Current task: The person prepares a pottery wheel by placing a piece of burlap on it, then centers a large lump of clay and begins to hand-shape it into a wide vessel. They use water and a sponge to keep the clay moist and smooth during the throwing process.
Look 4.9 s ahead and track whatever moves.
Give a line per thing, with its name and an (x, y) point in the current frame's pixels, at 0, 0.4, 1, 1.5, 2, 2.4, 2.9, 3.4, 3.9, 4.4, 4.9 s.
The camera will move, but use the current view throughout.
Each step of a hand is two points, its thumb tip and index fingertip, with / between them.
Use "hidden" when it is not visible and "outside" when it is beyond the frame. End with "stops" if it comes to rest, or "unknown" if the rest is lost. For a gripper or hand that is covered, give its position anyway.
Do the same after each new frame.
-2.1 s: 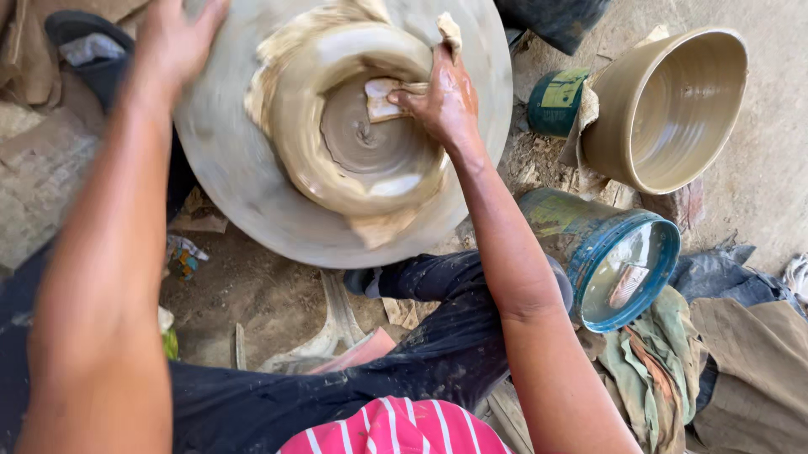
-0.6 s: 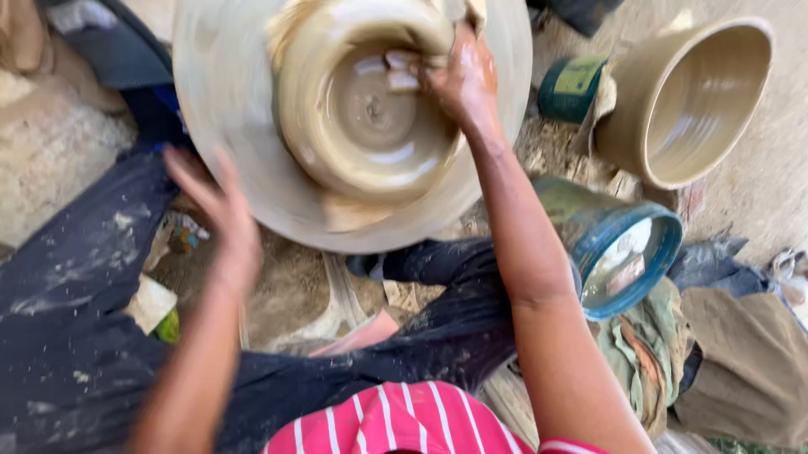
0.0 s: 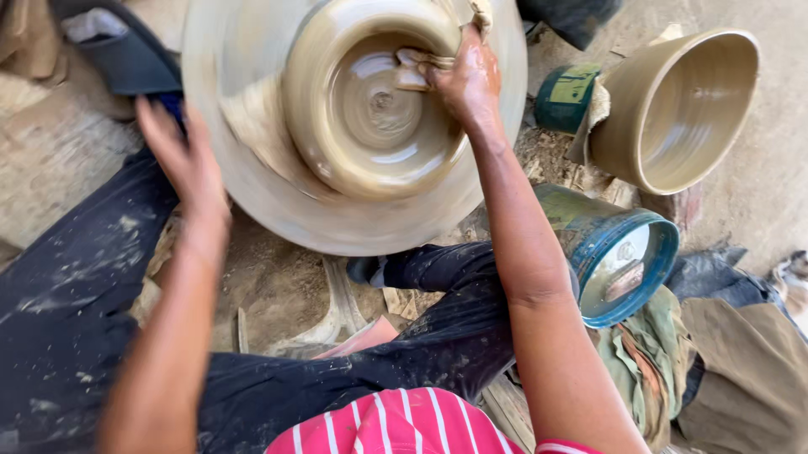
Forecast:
round grey pottery wheel: (353, 91) (337, 87) (353, 92) (353, 79) (344, 82) (356, 96) (348, 82) (337, 89) (334, 79) (346, 84) (339, 86)
wide wet clay vessel: (376, 96) (377, 106) (381, 109) (374, 88) (373, 89) (379, 111) (368, 92) (366, 97) (369, 104) (361, 105) (369, 93)
clay-soaked cloth strip: (439, 61) (443, 63) (447, 71) (454, 55) (455, 50) (451, 72) (449, 41) (453, 39) (453, 39) (449, 31) (467, 31)
left hand: (213, 143)/(165, 133) (266, 206)/(239, 196) (178, 75)/(131, 62) (228, 137)/(186, 129) (297, 223)/(271, 217) (204, 55)/(161, 40) (275, 203)/(248, 190) (270, 207)/(241, 203) (174, 74)/(135, 59) (142, 38)/(88, 25) (204, 172)/(176, 173)
right hand: (417, 68)/(450, 25) (430, 54)/(456, 16) (433, 79)/(460, 56) (432, 68)/(461, 38) (437, 55)/(472, 29) (425, 77)/(460, 50) (419, 55)/(461, 15) (432, 48)/(467, 14) (425, 57)/(466, 13) (417, 31)/(463, 6) (430, 15)/outside

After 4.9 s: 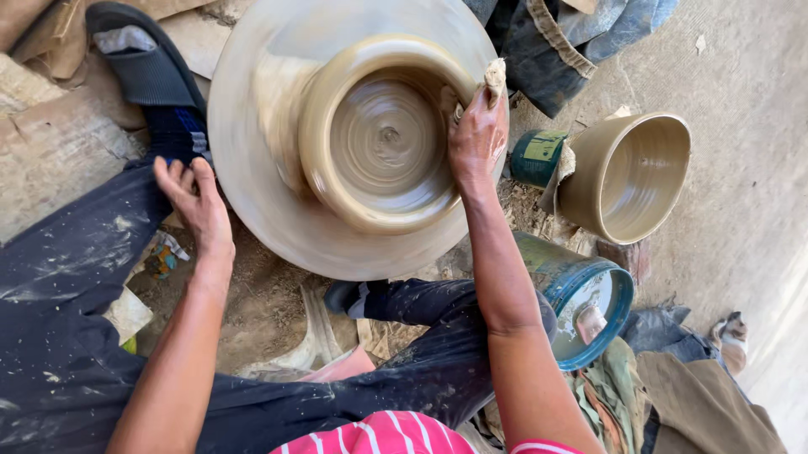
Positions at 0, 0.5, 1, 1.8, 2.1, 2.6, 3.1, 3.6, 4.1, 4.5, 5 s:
round grey pottery wheel: (359, 129) (352, 136) (363, 131) (356, 121) (349, 124) (355, 131) (355, 132) (346, 106) (357, 112) (349, 108) (365, 125)
wide wet clay vessel: (389, 134) (389, 151) (385, 149) (388, 138) (392, 137) (390, 144) (396, 141) (397, 126) (393, 128) (396, 121) (404, 137)
clay-soaked cloth strip: (472, 96) (468, 105) (474, 95) (481, 86) (485, 91) (485, 103) (498, 107) (498, 94) (498, 98) (498, 96) (494, 112)
left hand: (231, 185)/(198, 184) (210, 111)/(180, 105) (228, 147)/(197, 141) (304, 231)/(291, 225) (261, 205)/(256, 201) (215, 131)/(180, 130) (258, 209)/(222, 210) (268, 207)/(248, 205) (309, 232)/(285, 224) (297, 220)/(265, 216) (336, 237)/(306, 226)
right hand: (445, 81)/(482, 69) (455, 103)/(480, 81) (461, 117)/(482, 92) (473, 97)/(492, 72) (472, 108)/(497, 86) (471, 116)/(500, 97) (478, 121)/(505, 98) (479, 124)/(505, 100) (482, 117)/(507, 98) (480, 124)/(506, 103) (479, 123)/(518, 96)

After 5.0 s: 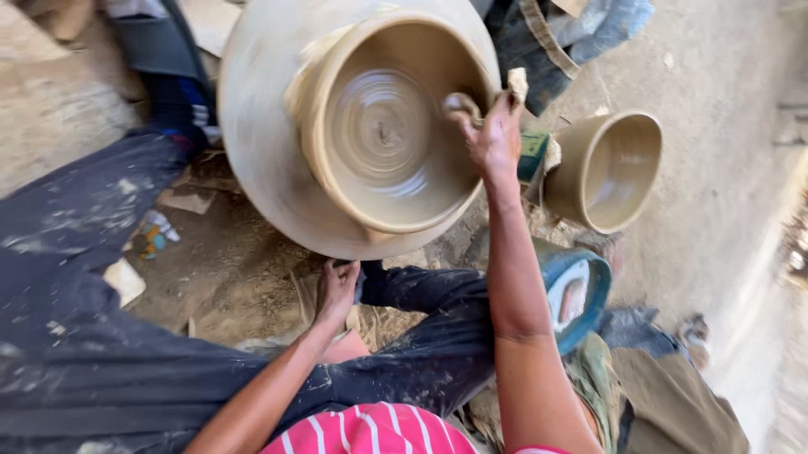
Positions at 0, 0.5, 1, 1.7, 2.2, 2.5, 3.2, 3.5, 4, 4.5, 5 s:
round grey pottery wheel: (359, 111) (334, 96) (339, 106) (335, 98) (341, 102) (353, 101) (342, 98) stops
wide wet clay vessel: (398, 124) (390, 100) (388, 125) (385, 115) (394, 113) (397, 116) (390, 109) (389, 116) (406, 101) (406, 101) (399, 107)
clay-soaked cloth strip: (487, 101) (471, 90) (465, 101) (467, 100) (470, 100) (473, 105) (468, 102) (465, 108) (579, 62) (445, 87) (384, 77)
left hand: (327, 224)/(295, 212) (270, 197)/(238, 200) (222, 153)/(185, 151) (291, 205)/(251, 206) (283, 202)/(248, 199) (336, 224)/(300, 210) (304, 215)/(280, 213) (234, 149)/(208, 158) (221, 74)/(201, 52) (211, 30)/(195, 8) (295, 202)/(253, 202)
right hand: (473, 112)/(511, 86) (477, 103)/(488, 94) (479, 100)/(502, 95) (475, 102)/(494, 102) (482, 105)/(503, 102) (484, 106)/(506, 101) (477, 105)/(500, 92) (477, 108)/(500, 96) (621, 71)/(638, 28) (498, 77)/(502, 48) (335, 131)/(360, 67)

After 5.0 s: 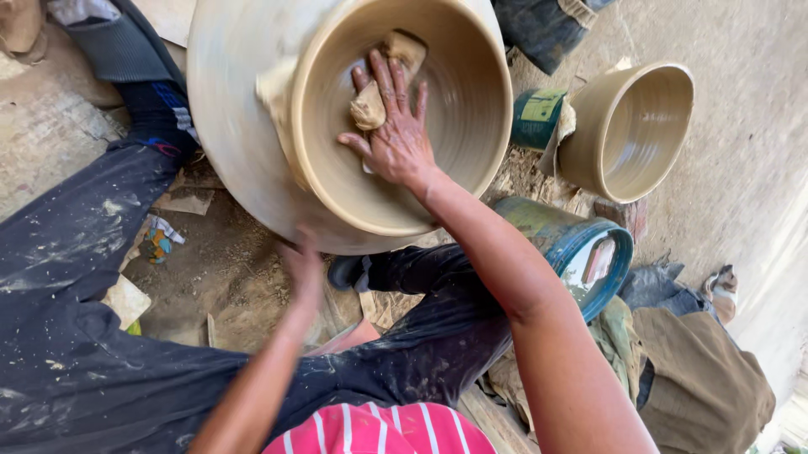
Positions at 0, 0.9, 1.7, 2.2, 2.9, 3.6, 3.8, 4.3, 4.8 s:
round grey pottery wheel: (346, 98) (339, 98) (363, 98) (377, 108) (355, 103) (350, 105) (344, 106) (337, 106) (336, 100)
wide wet clay vessel: (401, 113) (398, 120) (410, 121) (420, 117) (405, 109) (398, 106) (382, 120) (382, 120) (396, 116)
clay-soaked cloth strip: (385, 78) (404, 80) (416, 88) (434, 93) (421, 84) (428, 97) (438, 76) (544, 77) (421, 49)
left hand: (303, 216)/(262, 214) (310, 230)/(286, 218) (354, 246)/(325, 225) (330, 225)/(293, 211) (325, 228)/(293, 210) (211, 92)/(171, 73) (211, 89)/(178, 63) (203, 81)/(183, 59) (213, 12)/(196, 7)
right hand: (337, 141)/(358, 69) (353, 135)/(380, 67) (363, 138)/(396, 72) (373, 136)/(412, 75) (363, 127)/(402, 68) (376, 129)/(415, 76) (439, 83)/(465, 36) (623, 64)/(639, 22) (421, 40)/(440, 11)

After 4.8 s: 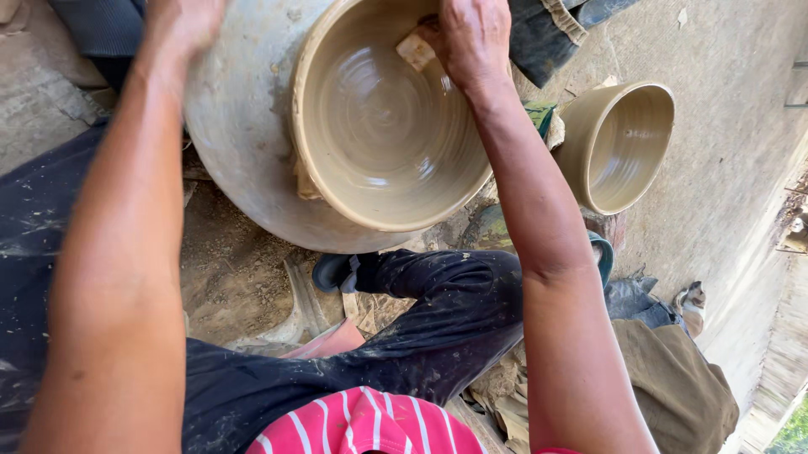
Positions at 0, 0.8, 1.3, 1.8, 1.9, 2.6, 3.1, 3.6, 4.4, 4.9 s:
round grey pottery wheel: (335, 95) (336, 86) (340, 95) (326, 91) (324, 95) (337, 86) (329, 83) (338, 71) (348, 67) (390, 27)
wide wet clay vessel: (398, 106) (381, 91) (380, 88) (382, 91) (382, 95) (376, 81) (393, 87) (385, 76) (394, 75) (435, 88)
clay-soaked cloth strip: (423, 45) (456, 42) (455, 31) (465, 33) (467, 38) (465, 30) (481, 33) (479, 29) (470, 59) (501, 95)
left hand: outside (297, 188)/(260, 179) (331, 227)/(320, 226) (323, 214)/(293, 208) (270, 188)/(240, 188) (313, 211)/(277, 200) (325, 215)/(286, 205) (294, 189)/(268, 184) (311, 208)/(277, 201) (369, 266)/(363, 252)
right hand: (423, 37)/(443, 8) (453, 60)/(497, 21) (453, 53)/(495, 20) (467, 56)/(497, 39) (467, 57)/(495, 44) (468, 48)/(491, 43) (480, 52)/(505, 44) (476, 53)/(504, 41) (486, 58)/(508, 52) (509, 89)/(522, 86)

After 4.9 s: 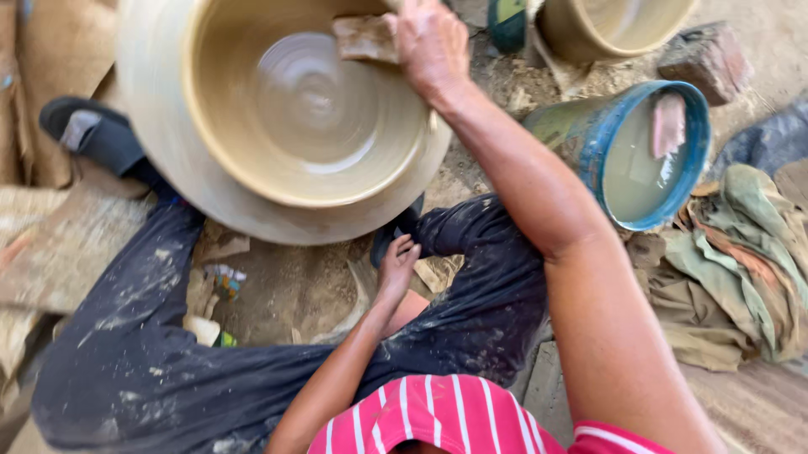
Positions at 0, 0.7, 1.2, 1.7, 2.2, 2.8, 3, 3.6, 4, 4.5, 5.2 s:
wide wet clay vessel: (309, 81) (262, 48) stops
clay-soaked cloth strip: (369, 38) (465, 43) (638, 157) (624, 185) stops
long thin metal blade: hidden hidden hidden hidden hidden hidden hidden (611, 141) (726, 136) (609, 142) (596, 218)
left hand: (409, 247)/(401, 237) (352, 248)/(347, 240) (304, 240)/(295, 234) (307, 247)/(295, 245) (281, 249)/(265, 248) (268, 228)/(262, 240) (272, 230)/(255, 239) (285, 250)/(271, 242) (263, 243)/(252, 237) (124, 226)/(107, 214) (122, 109)/(124, 110)
right hand: (386, 21)/(398, 6) (490, 12)/(481, 13) (627, 149)/(662, 144) (588, 139)/(592, 135) (548, 100)/(548, 97) (544, 96)/(542, 92) (545, 95)/(543, 90) (598, 141)/(595, 131) (699, 133)/(691, 128) (597, 165)/(614, 146) (584, 272)/(596, 235)

